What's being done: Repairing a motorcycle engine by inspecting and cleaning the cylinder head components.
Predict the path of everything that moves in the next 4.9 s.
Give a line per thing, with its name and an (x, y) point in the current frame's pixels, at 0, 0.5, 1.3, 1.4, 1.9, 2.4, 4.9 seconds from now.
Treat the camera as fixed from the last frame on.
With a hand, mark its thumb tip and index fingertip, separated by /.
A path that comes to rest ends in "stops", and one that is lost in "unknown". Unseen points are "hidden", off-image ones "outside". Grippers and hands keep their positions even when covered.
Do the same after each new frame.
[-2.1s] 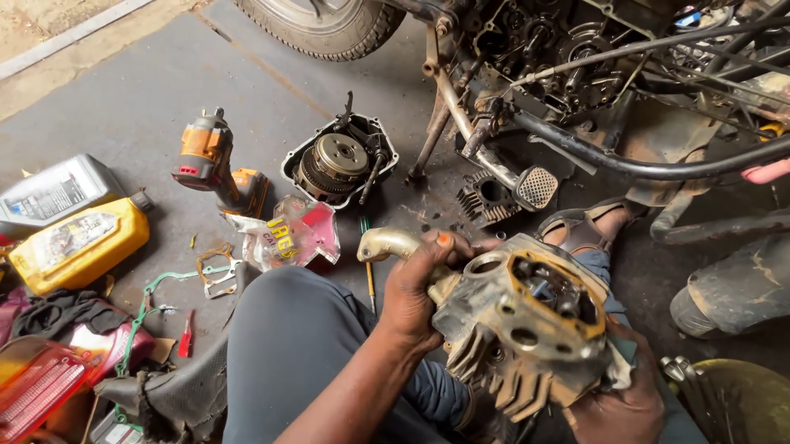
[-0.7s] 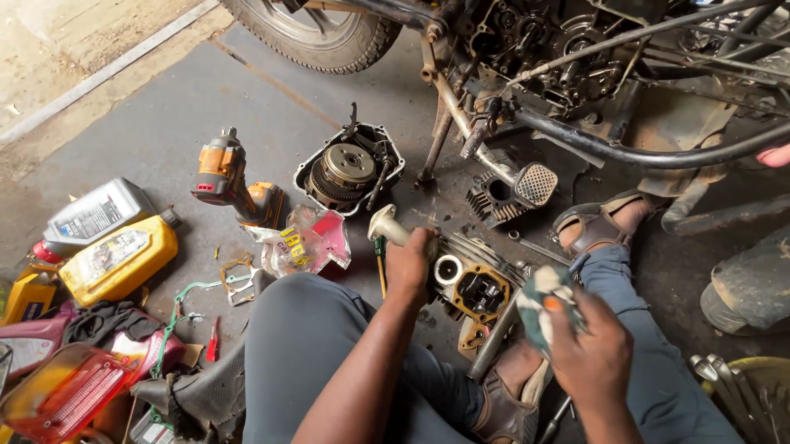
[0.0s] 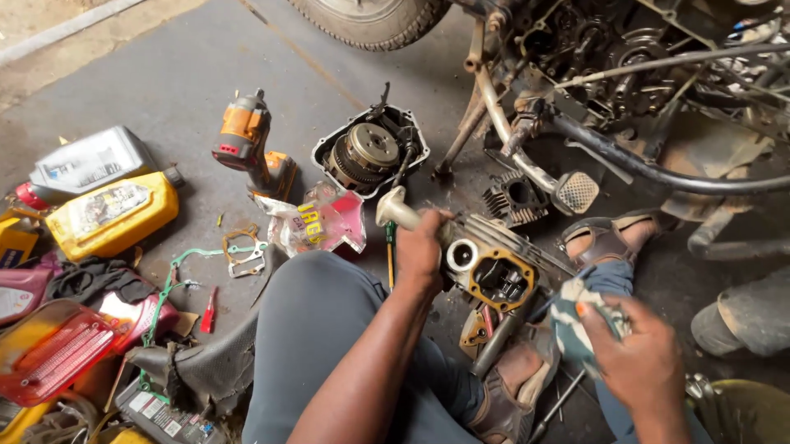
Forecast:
metal cylinder head with intake pipe: (486, 265) (495, 257) (497, 260) (503, 260) (471, 279) (467, 263) (498, 275)
green and cream patterned rag: (580, 323) (484, 354) (575, 354) (557, 372) (534, 406) (532, 425) (499, 442)
left hand: (439, 219)/(448, 222) (433, 216)/(442, 216) (427, 213)/(441, 213) (431, 212)/(444, 213) (449, 226)/(437, 237) (450, 214)/(434, 221) outside/(515, 436)
right hand: (569, 319)/(583, 308) (487, 332)/(490, 313) (575, 347)/(582, 328) (558, 357)/(566, 342) (525, 373)/(523, 359) (506, 401)/(506, 395) unknown

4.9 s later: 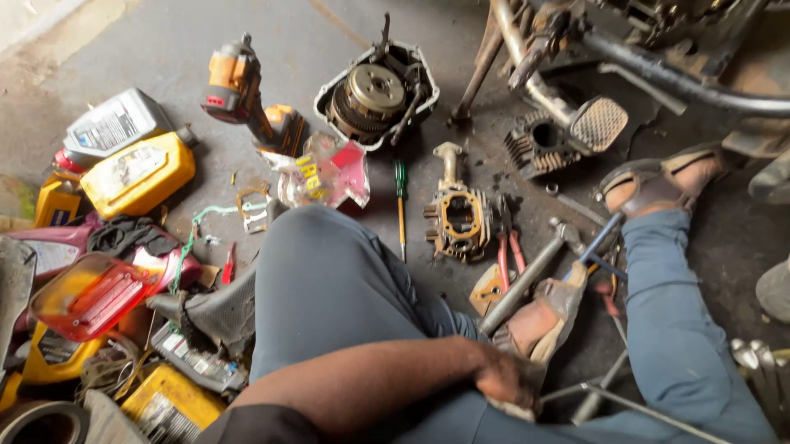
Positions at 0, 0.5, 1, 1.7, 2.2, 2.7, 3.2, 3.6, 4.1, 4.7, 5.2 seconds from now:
green and cream patterned rag: (512, 405) (497, 374) stops
long steel T-handle socket wrench: hidden hidden (544, 299) (547, 294) (544, 290) (535, 296) (528, 291) (534, 285) (551, 280) (549, 279) (507, 281)
left hand: (539, 418)/(536, 400) (502, 288)/(490, 293) (513, 223)/(511, 223) (447, 263)/(461, 187) (447, 258)/(456, 183) (449, 257)/(458, 180) (450, 257)/(457, 179) (450, 256)/(460, 184) (455, 228)/(456, 230) (423, 225)/(421, 224) (438, 245)/(444, 219)

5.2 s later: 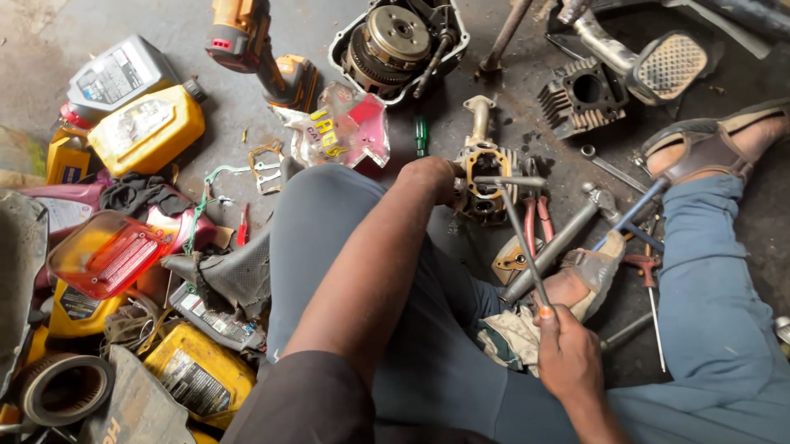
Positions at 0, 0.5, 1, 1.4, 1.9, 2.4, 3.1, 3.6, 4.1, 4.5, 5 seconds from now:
right hand: (546, 309)/(540, 317) (544, 313)/(538, 319) (544, 310)/(539, 317) (546, 314)/(540, 320) (543, 311)/(537, 317) (540, 307)/(533, 309) (537, 302)/(532, 307) (533, 297)/(528, 305) (544, 312)/(537, 318) (542, 312)/(536, 319) (537, 308)/(532, 313)

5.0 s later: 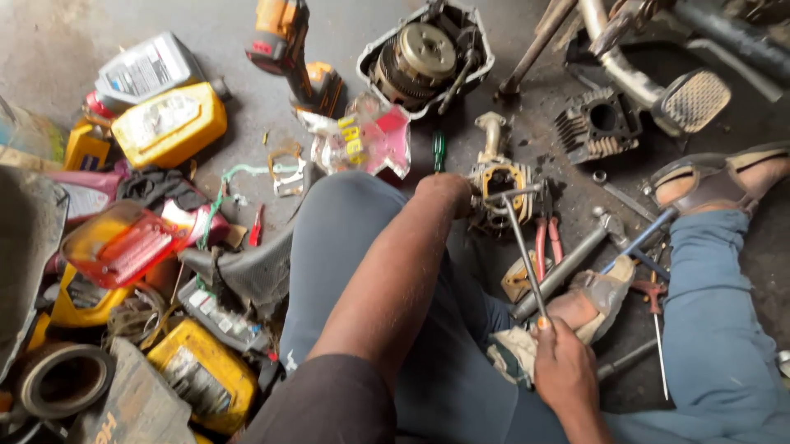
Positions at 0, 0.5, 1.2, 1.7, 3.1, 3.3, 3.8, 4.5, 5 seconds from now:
long steel T-handle socket wrench: (525, 257) (528, 252) (531, 255) (584, 262) (571, 263) (570, 261) (566, 262) (560, 261) (551, 255)
left hand: (453, 210)/(484, 195) (459, 211)/(476, 199) (457, 206)/(475, 194) (484, 204)/(492, 203) (497, 201)/(477, 208) (490, 200)/(477, 206) (475, 206)/(474, 199) (488, 192)/(477, 194) (464, 156)/(459, 151)
right hand: (546, 324)/(540, 329) (549, 321)/(541, 328) (556, 328)/(547, 334) (588, 336)/(571, 348) (582, 334)/(566, 348) (582, 333)/(564, 348) (580, 333)/(562, 348) (575, 331)/(559, 346) (566, 326)/(554, 339)

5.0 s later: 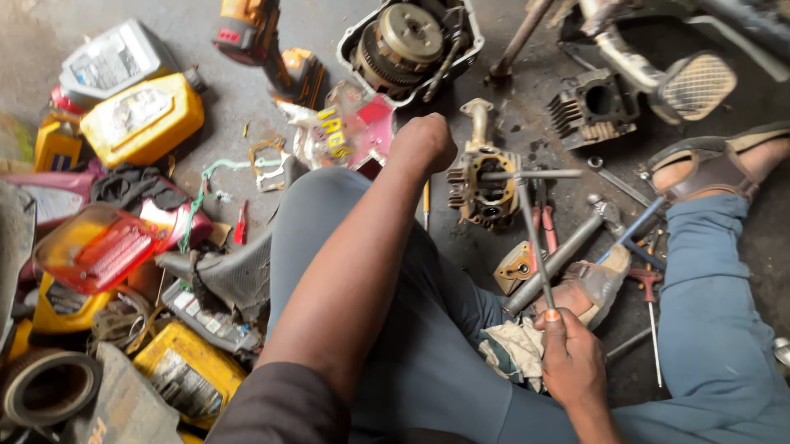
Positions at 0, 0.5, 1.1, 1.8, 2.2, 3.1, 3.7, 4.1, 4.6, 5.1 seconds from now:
metal cylinder head with intake pipe: (486, 181) (488, 185) (488, 187) (490, 193) (485, 187) (480, 198) (481, 193) (482, 194) (480, 191) (479, 187)
long steel T-handle socket wrench: (535, 242) (531, 249) (532, 241) (511, 250) (515, 236) (519, 231) (519, 231) (512, 247) stops
left hand: (444, 144)/(439, 139) (463, 179)/(485, 155) (464, 178)/(482, 161) (454, 178)/(483, 165) (448, 177)/(481, 167) (444, 188)/(480, 174) (444, 181)/(475, 163) (451, 188)/(476, 169) stops
right hand: (551, 314)/(541, 327) (553, 316)/(544, 327) (544, 313)/(538, 322) (536, 313)/(530, 319) (543, 308)/(537, 311) (533, 297)/(529, 301) (534, 305)/(528, 307) (536, 312)/(531, 315) (539, 317)/(532, 322) (539, 322)/(533, 324)

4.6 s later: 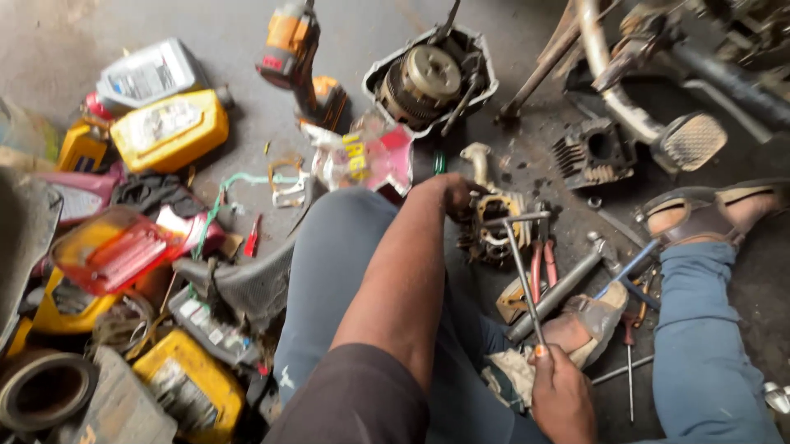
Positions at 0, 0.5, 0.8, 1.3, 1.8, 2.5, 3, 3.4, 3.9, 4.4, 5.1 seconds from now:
long steel T-handle socket wrench: (523, 282) (523, 282) (525, 289) (524, 296) (569, 287) (559, 285) (557, 285) (559, 285) (546, 289) (555, 288) (570, 283)
left hand: (463, 213)/(489, 201) (463, 216)/(491, 203) (460, 215)/(490, 202) (460, 219)/(475, 201) (495, 235)/(478, 235) (446, 237)/(446, 233) (489, 222)/(478, 218) (469, 212)/(461, 205) (458, 213)/(454, 201) (467, 211)/(459, 206) (481, 234)/(474, 238)
right hand: (550, 352)/(541, 356) (550, 357)/(542, 359) (549, 355)/(540, 362) (549, 361)/(539, 367) (574, 360)/(558, 367) (572, 357)/(555, 367) (571, 356)/(554, 366) (571, 356)/(555, 367) (558, 360)/(549, 365) (562, 359)/(551, 367) (580, 355)/(564, 364)

